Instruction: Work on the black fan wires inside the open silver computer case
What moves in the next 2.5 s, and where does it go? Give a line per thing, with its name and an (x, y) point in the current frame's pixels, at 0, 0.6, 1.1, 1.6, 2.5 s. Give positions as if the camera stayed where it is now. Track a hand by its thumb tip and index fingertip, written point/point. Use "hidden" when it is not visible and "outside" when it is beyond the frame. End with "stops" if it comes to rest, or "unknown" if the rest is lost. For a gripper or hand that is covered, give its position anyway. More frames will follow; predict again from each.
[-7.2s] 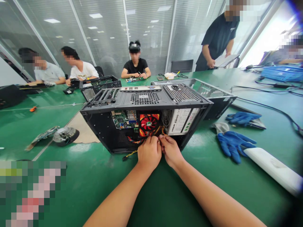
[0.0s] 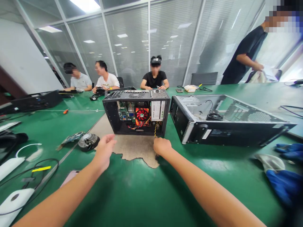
yellow and black power cable: (154, 128) (141, 130) stops
left hand: (115, 141)/(113, 136) outside unknown
right hand: (153, 144)/(155, 145) (158, 144)/(155, 142) (209, 135)/(212, 121) (207, 141)/(216, 128) (246, 161)/(247, 156)

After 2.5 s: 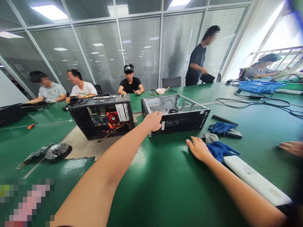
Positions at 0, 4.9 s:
open silver computer case: (174, 115) (141, 187)
left hand: (161, 124)/(162, 114) (72, 192)/(69, 162)
right hand: (188, 141)/(191, 137) (223, 207)/(206, 184)

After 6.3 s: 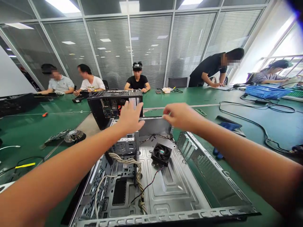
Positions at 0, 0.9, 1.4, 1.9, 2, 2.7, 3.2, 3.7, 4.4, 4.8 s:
thin black wires: (157, 137) (156, 136) (156, 135) (156, 135) (156, 132) (148, 133) (151, 129) stops
left hand: (143, 122)/(141, 103) (146, 136)/(149, 124) (150, 128)/(152, 122) (152, 129)/(154, 127) (151, 127)/(152, 125) (141, 118)/(140, 115) (147, 128)/(152, 122) (148, 121)/(148, 122) (149, 122)/(148, 121) (148, 121)/(147, 125)
right hand: (165, 118)/(164, 118) (159, 134)/(158, 133) (158, 135)/(158, 134) (161, 138)/(159, 137) (162, 137)/(160, 136) (154, 134)/(152, 132) (153, 129)/(149, 127) (152, 124)/(152, 126) stops

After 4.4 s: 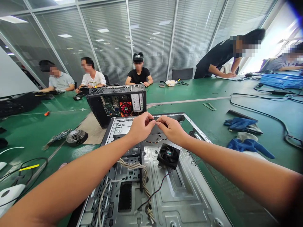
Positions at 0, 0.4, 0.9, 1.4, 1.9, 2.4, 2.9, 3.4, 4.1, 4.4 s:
left hand: (155, 122)/(154, 121) (154, 121)/(152, 125) (155, 121)/(152, 126) (155, 122)/(151, 129) (155, 122)/(154, 129) (155, 122)/(152, 129) (154, 122)/(150, 129) (155, 121)/(153, 129) (155, 122)/(152, 128) (155, 122)/(150, 128)
right hand: (158, 123)/(157, 126) (157, 124)/(158, 127) (157, 124)/(158, 129) (156, 127)/(157, 133) (155, 124)/(158, 132) (155, 126)/(160, 133) (154, 127)/(157, 134) (155, 125)/(156, 131) (154, 124)/(159, 132) (154, 125)/(159, 133)

